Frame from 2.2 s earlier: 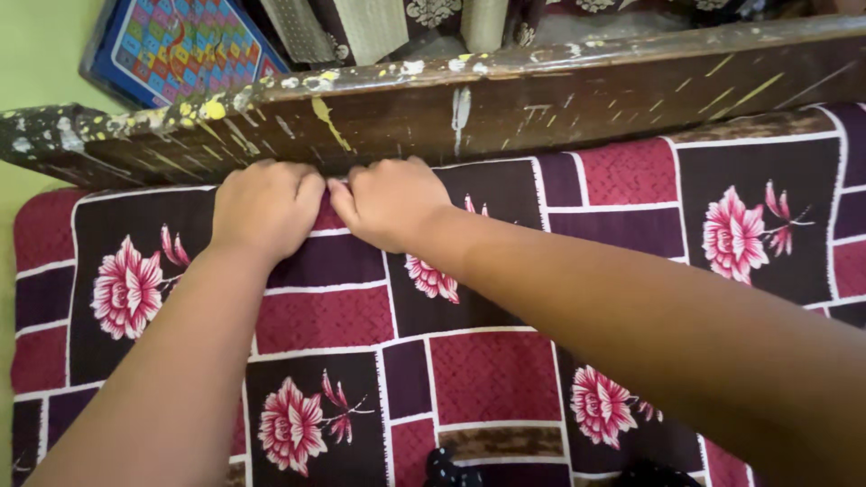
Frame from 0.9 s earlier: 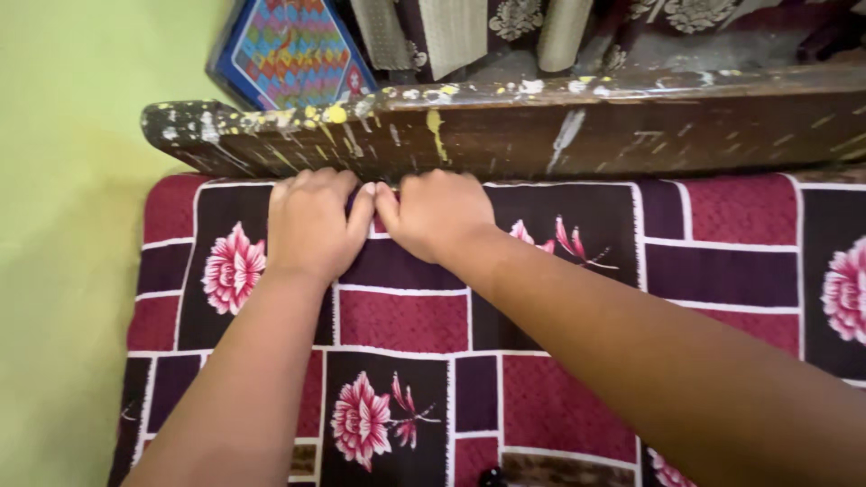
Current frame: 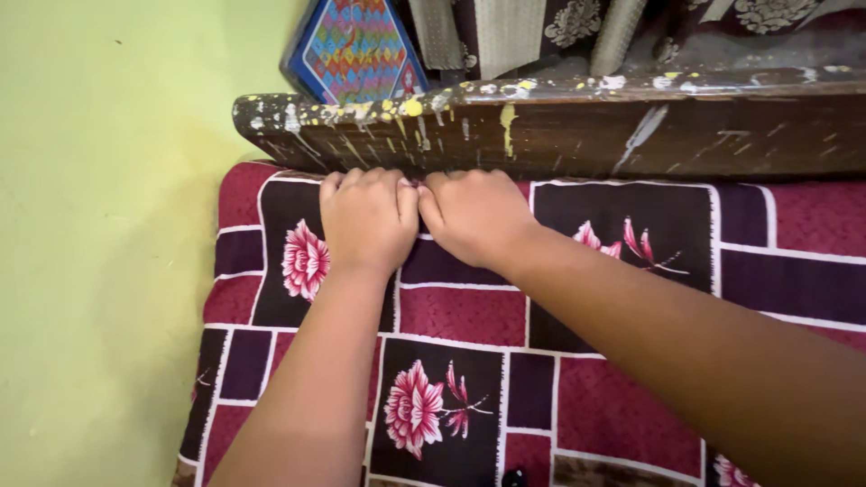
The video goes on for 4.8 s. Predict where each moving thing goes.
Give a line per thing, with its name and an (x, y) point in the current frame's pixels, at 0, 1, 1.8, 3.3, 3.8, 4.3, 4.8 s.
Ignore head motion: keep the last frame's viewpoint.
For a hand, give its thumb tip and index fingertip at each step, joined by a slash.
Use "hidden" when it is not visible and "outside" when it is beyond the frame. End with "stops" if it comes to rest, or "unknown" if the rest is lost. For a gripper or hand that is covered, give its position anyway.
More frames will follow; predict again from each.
maroon floral patchwork bedsheet: (528, 345) (510, 328) (543, 338) (609, 379) (649, 341) (712, 348) (810, 348)
left hand: (407, 180)/(400, 194) (348, 169)/(335, 178) (400, 186)/(381, 173) (433, 188)/(412, 195) (495, 191)/(492, 197) (491, 197)/(481, 198) (543, 195)/(533, 187)
right hand: (422, 194)/(443, 203) (414, 173)/(442, 206) (449, 206)/(483, 186) (504, 196)/(543, 204) (525, 188)/(542, 196) (595, 206)/(644, 190) (610, 193)/(630, 200)

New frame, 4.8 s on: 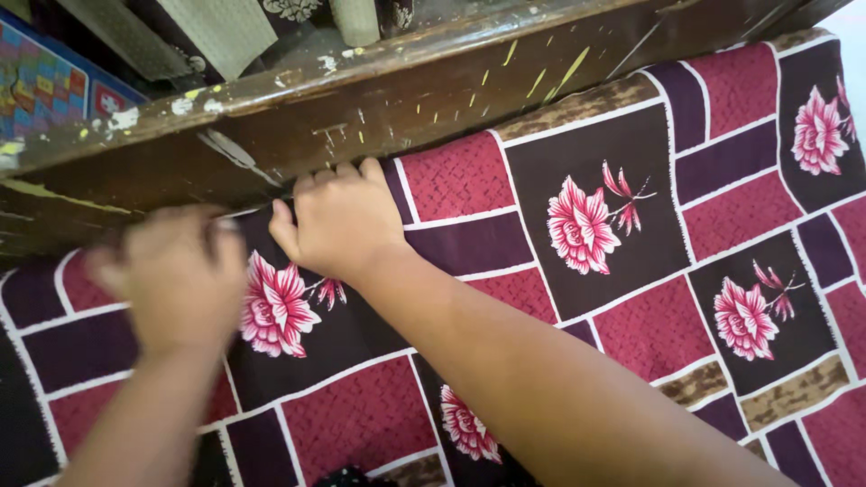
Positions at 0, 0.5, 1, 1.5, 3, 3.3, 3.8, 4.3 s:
maroon floral patchwork bedsheet: (501, 291) (505, 286) (541, 271) (545, 265) (530, 308) (526, 305) (522, 306) (535, 311)
left hand: (220, 231)/(212, 223) (286, 207)/(267, 214) (274, 225)/(255, 226) (270, 225)/(249, 229) (377, 180)/(344, 186) (395, 174)/(381, 185) (395, 179)/(367, 193) (450, 160)/(441, 171)
right hand: (280, 210)/(317, 206) (296, 198)/(314, 190) (321, 208)/(362, 181) (321, 208)/(362, 183) (445, 153)/(463, 146) (472, 147)/(469, 143) (464, 154)/(472, 145) (464, 151)/(472, 147)

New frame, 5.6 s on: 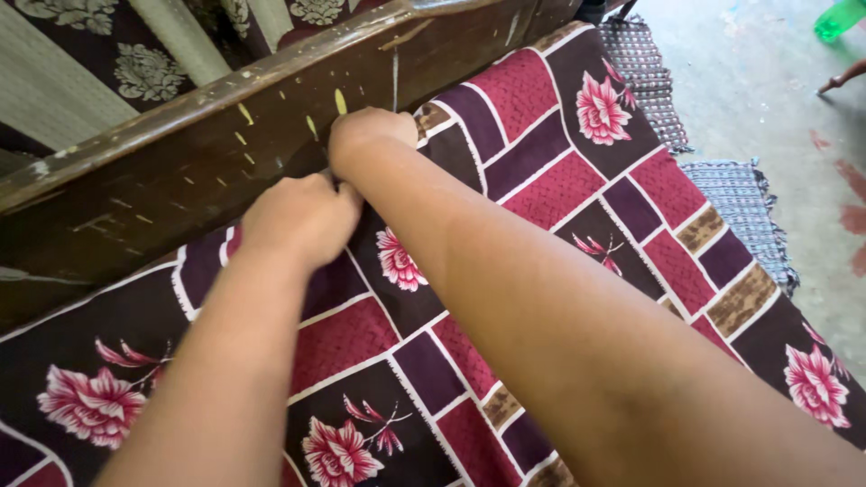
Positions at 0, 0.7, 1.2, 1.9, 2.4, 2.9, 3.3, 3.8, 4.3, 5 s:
maroon floral patchwork bedsheet: (413, 318) (465, 326) (454, 318) (476, 309) (486, 317) (490, 316) (485, 309) (482, 305) (501, 298) (470, 303)
left hand: (353, 177)/(339, 191) (370, 210)/(334, 214) (362, 198)/(334, 220) (412, 133)/(398, 140) (425, 169)/(394, 158) (437, 178)/(389, 170) (446, 160)/(386, 160) (436, 126)/(421, 148) (428, 129)/(411, 153) (373, 169)/(327, 199)
right hand: (351, 160)/(352, 150) (390, 139)/(410, 128) (408, 122)/(406, 111) (402, 118)/(403, 118) (410, 141)/(414, 133) (429, 118)/(435, 112) (434, 113)/(438, 105) (430, 120)/(434, 110) (427, 85)/(441, 90) (442, 120)/(444, 104)

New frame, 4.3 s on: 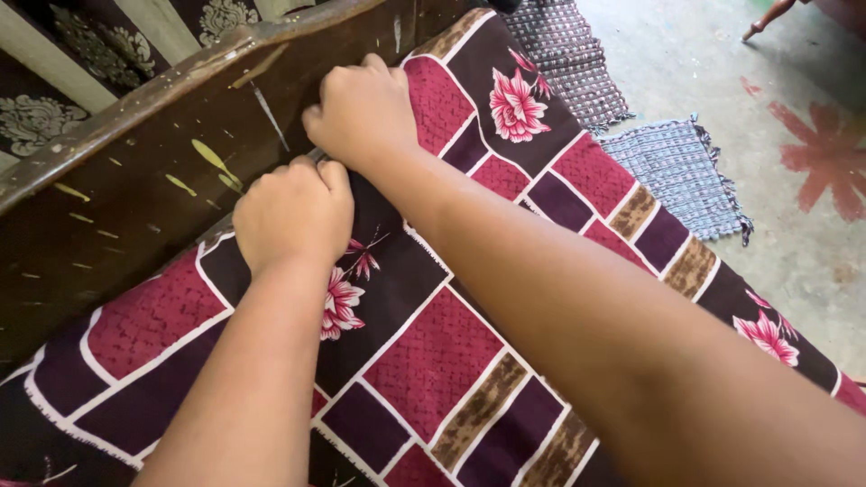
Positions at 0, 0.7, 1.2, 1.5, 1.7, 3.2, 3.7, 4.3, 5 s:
maroon floral patchwork bedsheet: (440, 325) (409, 335) (404, 339) (408, 362) (395, 371) (305, 406) (326, 418) (354, 385) (401, 344)
left hand: (321, 163)/(313, 189) (261, 221)/(224, 258) (220, 212)/(219, 256) (203, 225)/(217, 241) (184, 254)/(188, 258) (93, 346)/(50, 365) (68, 329)/(53, 341) (129, 305)/(107, 317) (175, 274)/(168, 294)
right hand: (318, 112)/(338, 113) (348, 144)/(351, 125) (311, 109)/(317, 104) (206, 231)/(240, 224) (198, 233)/(243, 224) (115, 289)/(176, 288) (115, 286)/(176, 285) (150, 273)/(210, 246) (177, 251)/(207, 244)

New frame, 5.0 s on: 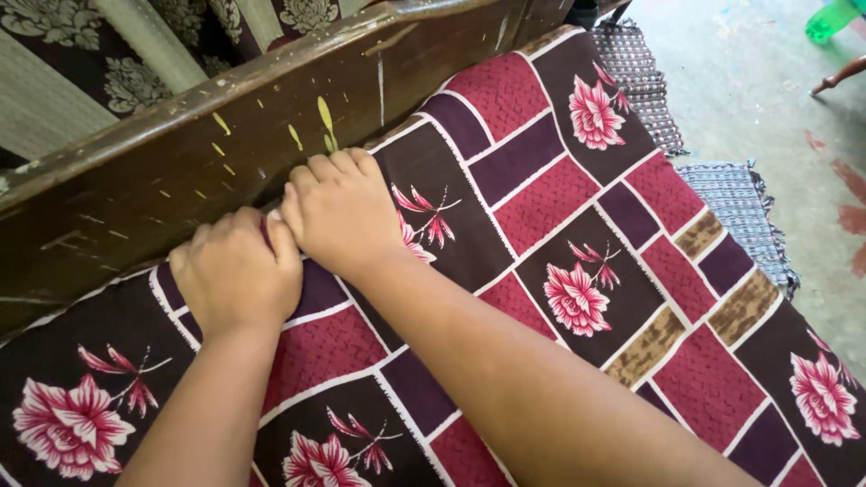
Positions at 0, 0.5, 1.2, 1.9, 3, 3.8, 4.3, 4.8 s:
maroon floral patchwork bedsheet: (460, 318) (456, 334) (461, 327) (476, 309) (491, 288) (505, 285) (503, 265) (508, 231)
left hand: (273, 217)/(259, 235) (276, 202)/(259, 225) (316, 178)/(302, 212) (366, 179)/(339, 164) (392, 145)/(363, 147) (438, 155)/(409, 121) (501, 147)/(424, 115) (491, 129)/(444, 103)
right hand: (283, 194)/(305, 195) (314, 171)/(348, 165) (326, 161)/(346, 164) (358, 137)/(399, 156) (413, 113)/(437, 116) (458, 111)/(483, 67) (536, 82)/(601, 54) (579, 54)/(595, 87)

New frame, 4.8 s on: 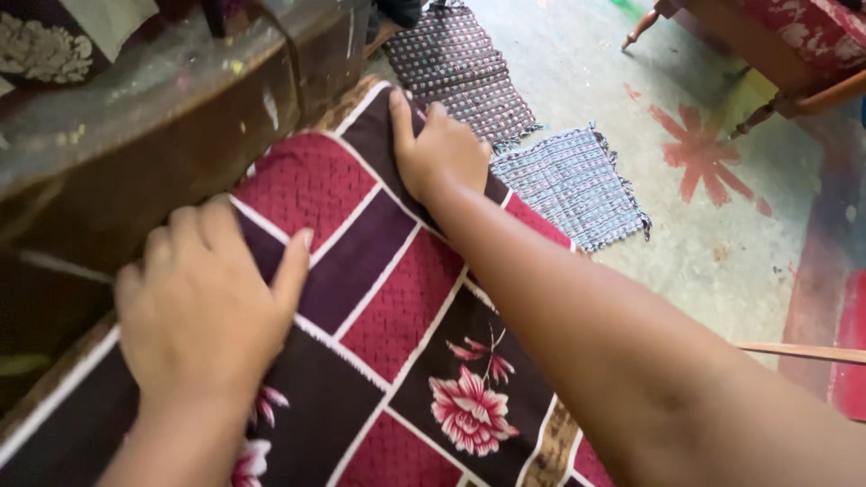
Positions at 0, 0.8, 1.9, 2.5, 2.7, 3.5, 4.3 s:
maroon floral patchwork bedsheet: (372, 345) (441, 283) (447, 272) (441, 287) (447, 289) (458, 287) (448, 293)
left hand: (304, 241)/(222, 221) (350, 194)/(312, 118) (351, 199)/(307, 124) (353, 199)/(317, 127) (355, 198)/(328, 128) (346, 204)/(330, 131) (345, 204)/(327, 135)
right hand: (396, 97)/(429, 123) (391, 96)/(422, 109) (388, 95)/(415, 89) (373, 70)/(383, 76) (368, 61)/(379, 67) (391, 80)/(419, 135) (390, 63)/(403, 111)

